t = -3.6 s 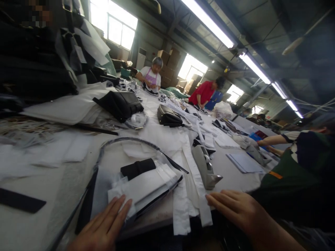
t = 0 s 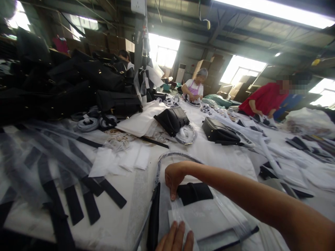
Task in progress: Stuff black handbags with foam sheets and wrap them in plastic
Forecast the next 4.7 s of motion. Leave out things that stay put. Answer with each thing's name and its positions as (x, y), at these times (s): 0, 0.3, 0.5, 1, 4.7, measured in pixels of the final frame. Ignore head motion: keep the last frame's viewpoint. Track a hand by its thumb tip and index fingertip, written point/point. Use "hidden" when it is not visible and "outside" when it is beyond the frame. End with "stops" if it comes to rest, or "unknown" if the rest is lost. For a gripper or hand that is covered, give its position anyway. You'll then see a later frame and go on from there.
black handbag wrapped in foam and plastic: (199, 215) (198, 217) (195, 220) (194, 218) (236, 247)
right hand: (174, 206)/(175, 194) (169, 196)/(166, 188) (180, 222)/(163, 183) (168, 194)/(170, 193) outside/(221, 234)

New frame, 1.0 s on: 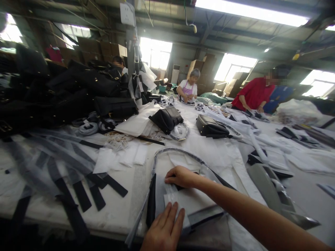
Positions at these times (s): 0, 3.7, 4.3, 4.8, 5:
black handbag wrapped in foam and plastic: (186, 199) (205, 202) (226, 230) (222, 245) (214, 237)
coiled strap in plastic wrap: hidden (207, 207) (226, 197) (242, 168) (236, 164)
left hand: (171, 226)/(183, 211) (184, 120)/(170, 133) (231, 167)/(215, 163) (242, 170)/(219, 148) (242, 171)/(212, 144)
right hand: (164, 182)/(166, 182) (231, 215)/(206, 206) (244, 203)/(212, 182) (260, 170)/(223, 161) (252, 161)/(222, 157)

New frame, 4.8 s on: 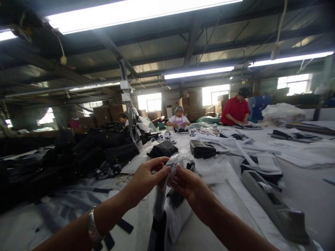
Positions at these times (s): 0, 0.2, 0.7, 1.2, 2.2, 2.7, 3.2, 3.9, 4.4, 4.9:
black handbag wrapped in foam and plastic: (172, 209) (172, 211) (176, 208) (178, 202) (159, 198) (159, 205) (160, 206) (158, 205) (154, 212) (153, 217)
coiled strap in plastic wrap: (177, 167) (178, 167) (183, 161) (169, 162) (160, 163) (162, 163) (162, 165) (167, 165) (163, 167) (163, 167)
small paper strip: hidden hidden hidden hidden (201, 184) (169, 174) (169, 169) hidden hidden (149, 165)
left hand: (172, 167)/(171, 161) (175, 168)/(171, 160) (178, 163)/(177, 169) (168, 159)/(165, 164) (156, 165)/(154, 171) (158, 165)/(160, 170) (160, 166)/(162, 169) (166, 173)/(167, 169) (159, 174)/(162, 177) (158, 173)/(154, 158)
right hand: (178, 165)/(169, 166) (177, 162)/(172, 165) (179, 161)/(175, 163) (203, 173)/(200, 177) (197, 181)/(193, 181) (174, 170)/(172, 165) (169, 170)/(171, 167) (165, 168)/(164, 165) (161, 168)/(157, 168) (160, 166)/(159, 169)

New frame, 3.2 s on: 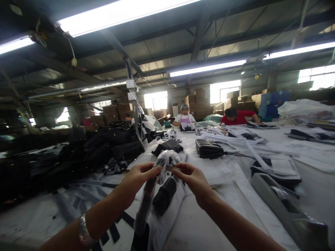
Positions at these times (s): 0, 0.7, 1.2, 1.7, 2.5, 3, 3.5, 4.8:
black handbag wrapped in foam and plastic: (162, 206) (160, 204) (155, 211) (155, 216) (152, 214) (151, 203) (151, 192) (158, 193)
coiled strap in plastic wrap: (165, 164) (170, 164) (166, 166) (166, 167) (165, 173) (164, 175) (163, 168) (174, 166)
small paper strip: (172, 169) hidden hidden (152, 164) (153, 164) (158, 166) (165, 181) (162, 166)
left hand: (163, 166)/(165, 168) (169, 173)/(170, 169) (162, 173)/(165, 176) (161, 172)/(157, 157) (159, 176)/(158, 185) (157, 176)/(159, 187) (156, 168)/(160, 177) (163, 167)/(165, 168)
right hand: (173, 170)/(174, 167) (168, 168)/(167, 164) (164, 167)/(160, 167) (163, 165)/(162, 168) (163, 171)/(160, 173) (162, 173)/(159, 181) (164, 165)/(158, 177) (159, 172)/(167, 185)

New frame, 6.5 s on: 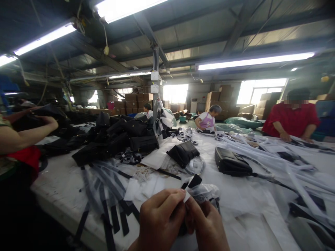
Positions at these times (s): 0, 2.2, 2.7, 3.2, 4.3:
black handbag wrapped in foam and plastic: (186, 236) hidden hidden (188, 217) (185, 222)
coiled strap in plastic wrap: (202, 195) hidden hidden (192, 188) (184, 193)
small paper strip: (186, 196) hidden hidden (187, 190) (183, 184)
right hand: (186, 193)/(189, 213) outside outside (201, 203)/(197, 209) (192, 194)/(191, 207)

